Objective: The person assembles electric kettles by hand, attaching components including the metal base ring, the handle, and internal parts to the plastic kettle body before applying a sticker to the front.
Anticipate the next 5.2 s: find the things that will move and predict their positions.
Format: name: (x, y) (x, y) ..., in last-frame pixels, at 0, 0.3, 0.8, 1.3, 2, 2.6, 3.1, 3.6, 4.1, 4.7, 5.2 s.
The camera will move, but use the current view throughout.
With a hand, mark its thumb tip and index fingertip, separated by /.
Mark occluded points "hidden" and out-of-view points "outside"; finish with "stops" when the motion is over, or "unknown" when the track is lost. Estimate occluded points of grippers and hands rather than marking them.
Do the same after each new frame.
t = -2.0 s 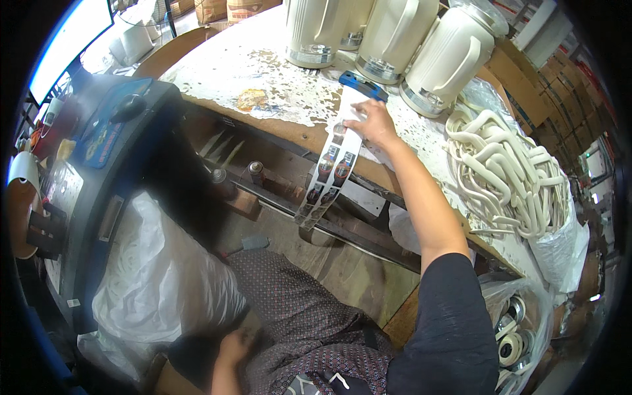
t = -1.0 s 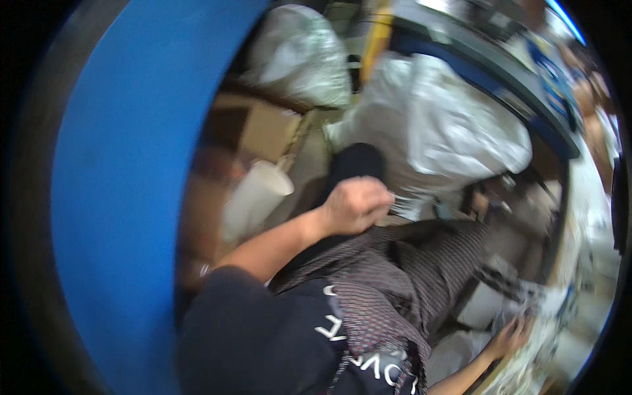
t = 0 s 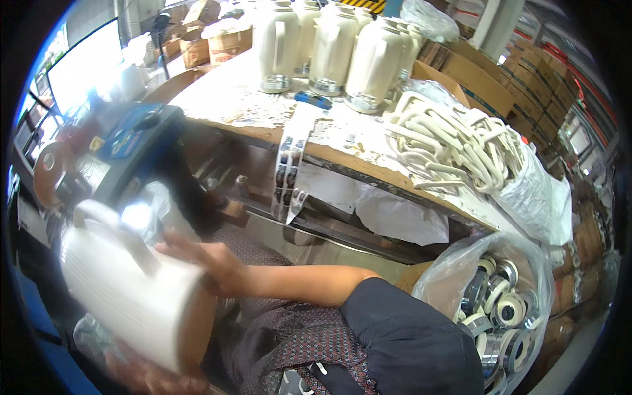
cream plastic kettle body: (136, 291) (192, 285) (183, 291) (186, 296) (192, 294) (193, 293) (197, 325) (221, 329) (173, 322) (247, 290) (216, 317)
printed oval sticker: hidden (235, 293) (259, 352) (249, 336) (243, 320) (243, 323) (271, 325) hidden hidden hidden hidden
white plastic sprue piece: hidden hidden hidden hidden hidden hidden hidden (146, 324) (104, 314) (179, 326) (130, 221)
left hand: (176, 352)/(159, 347) (233, 334)/(225, 318) (228, 367)/(234, 327) (233, 347)/(240, 336) (233, 329)/(232, 339) (239, 334)/(228, 353) (112, 323)/(100, 287) (143, 296)/(130, 244) (129, 328)/(77, 242) (183, 328)/(192, 317) (154, 363)/(152, 345)
right hand: (184, 275)/(167, 233) (261, 318)/(237, 302) (271, 360)/(256, 349) (258, 329)/(255, 323) (251, 314)/(254, 311) (251, 305)/(246, 288) (230, 316)/(208, 301) (167, 335)/(166, 314) (133, 334)/(98, 304) (231, 311)/(222, 309) (235, 319)/(234, 321)

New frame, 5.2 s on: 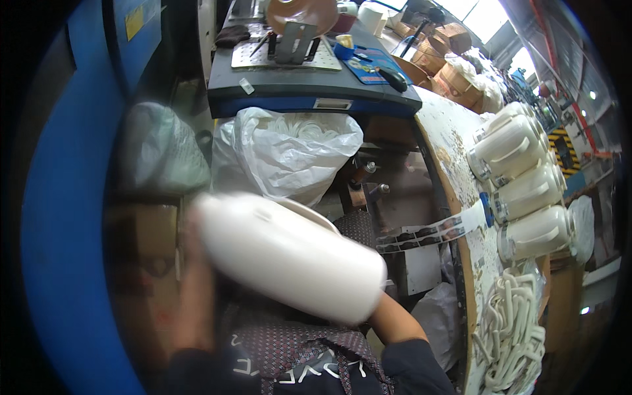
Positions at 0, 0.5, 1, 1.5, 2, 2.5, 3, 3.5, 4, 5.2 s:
cream plastic kettle body: (291, 257) (281, 234) (282, 249) (340, 279) (346, 273) (290, 217) (441, 93) (308, 2) (296, 11) (313, 11)
cream plastic kettle body: (301, 14) (301, 14) (301, 14) (301, 14) (301, 14) (301, 14) (301, 14) (214, 14) (165, 90) (313, 264)
white silicone sealing ring: hidden hidden (336, 140) (398, 267) hidden hidden hidden hidden hidden hidden
white plastic sprue piece: (342, 129) (437, 47) hidden hidden hidden hidden hidden hidden hidden hidden
left hand: (193, 216)/(208, 202) (288, 269)/(258, 249) (271, 276)/(259, 262) (341, 307)/(331, 229) (354, 304)/(365, 246) (283, 172)/(267, 170) (285, 24)/(263, 5) (195, 73)/(188, 66) (211, 170)/(197, 153) (210, 132)/(224, 130)
right hand: (297, 273)/(290, 271) (413, 70)/(421, 54) (327, 150)/(335, 150) (387, 288)/(397, 242) (355, 298)/(346, 289) (355, 313)/(357, 262) (443, 166)/(440, 155) (335, 25)/(333, 12) (324, 24)/(330, 3) (357, 280)/(360, 264)

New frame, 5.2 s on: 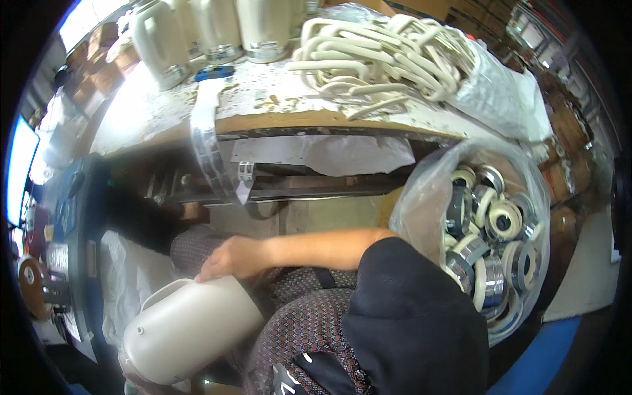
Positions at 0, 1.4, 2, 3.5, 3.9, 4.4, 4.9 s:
cream plastic kettle body: (193, 331) (199, 321) (180, 331) (154, 298) (172, 317) (161, 321) (186, 324)
metal base ring: hidden (486, 175) (130, 286) (173, 211) hidden hidden hidden
cream U-shaped carry handle: hidden hidden hidden hidden hidden (317, 38) (92, 195)
left hand: (121, 372)/(121, 356) (138, 367)/(138, 351) (174, 394)/(163, 374) (147, 394)/(136, 372) outside/(133, 382) (153, 351)/(144, 352) (190, 323)/(127, 319)
right hand: (219, 282)/(199, 282) (479, 165)/(495, 165) (166, 308)/(130, 272) (157, 214)/(159, 201) (181, 226)/(196, 245) (317, 51)/(312, 48) (180, 186)/(152, 193)

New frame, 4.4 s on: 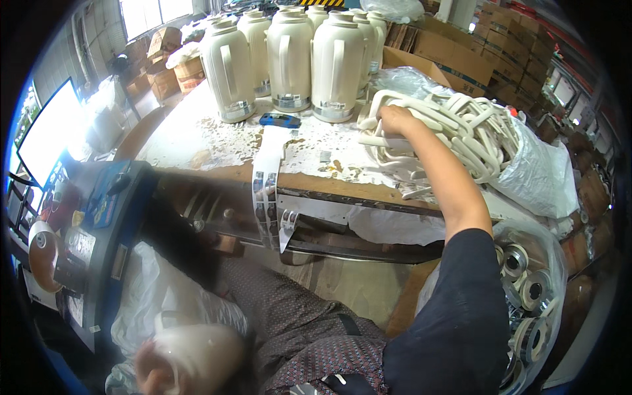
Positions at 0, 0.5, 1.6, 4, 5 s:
cream plastic kettle body: (196, 357) (217, 362) (210, 384) (154, 202) (197, 95)
metal base ring: hidden hidden hidden (200, 312) (202, 120)
cream U-shaped carry handle: (380, 111) (150, 227) (155, 301) (221, 192) hidden
left hand: (178, 380)/(165, 378) (219, 362)/(152, 343) outside (208, 356)/(205, 349) (237, 343)/(238, 341)
right hand: (378, 124)/(374, 119) (249, 246)/(218, 245) (197, 327)/(209, 334) (207, 154)/(206, 177) (266, 176)/(269, 165)

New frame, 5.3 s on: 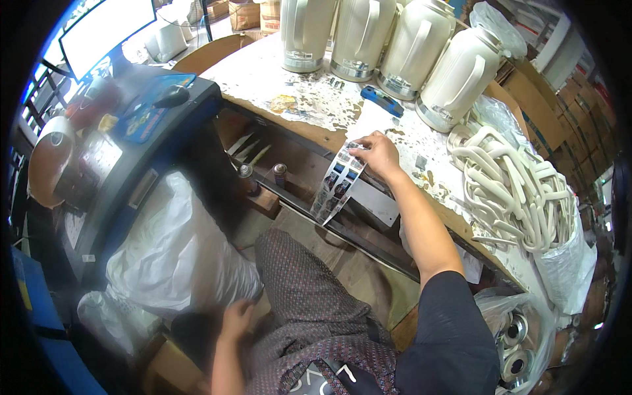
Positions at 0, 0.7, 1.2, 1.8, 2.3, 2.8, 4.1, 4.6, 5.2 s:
cream plastic kettle body: hidden outside outside (182, 384) (188, 381) (172, 376) (212, 293) (214, 305) (217, 304)
printed oval sticker: (355, 148) (318, 201) (283, 250) (269, 258) hidden hidden (276, 307) (265, 353) (263, 347)
left hand: (251, 307)/(249, 303) (186, 369)/(177, 367) outside outside (157, 358)/(144, 355) (152, 352)/(142, 357) (294, 348)/(291, 335) (253, 360)/(252, 371) (251, 355)/(249, 365)
right hand: (351, 154)/(356, 143) (338, 239)/(330, 237) (287, 246)/(279, 242) (278, 254)/(271, 251) (261, 284)/(253, 280) (265, 304)/(263, 296) (288, 302)/(290, 299) (276, 347)/(277, 345) (276, 342)/(277, 341)

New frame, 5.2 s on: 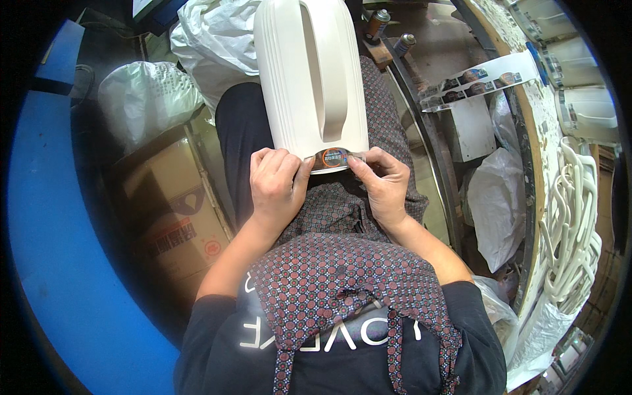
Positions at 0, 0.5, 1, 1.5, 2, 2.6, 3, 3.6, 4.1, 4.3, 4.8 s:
cream plastic kettle body: (311, 81) (320, 72) (299, 129) (330, 165) (335, 158) (309, 121) (299, 122) (318, 115) (329, 122) (328, 125) (269, 63)
white plastic sprue piece: hidden outside (154, 12) (199, 40) (216, 125) (419, 78) hidden hidden hidden hidden hidden
left hand: (310, 159)/(298, 171) (298, 157)/(274, 125) (269, 73)/(240, 14) (265, 82)/(247, 17) (289, 86)/(285, 21) (320, 133)/(282, 75) (306, 129)/(280, 121) (335, 157)/(288, 54) (378, 167)/(317, 45) (372, 171)/(368, 98) (154, 19)/(188, 10)
right hand: (351, 161)/(352, 162) (360, 132)/(399, 92) (310, 53)/(320, 37) (200, 115)/(208, 38) (233, 143)/(262, 117) (397, 129)/(408, 76) outside (392, 134)/(395, 125) (374, 158)/(360, 147) (386, 173)/(362, 157) (386, 115)/(377, 73)

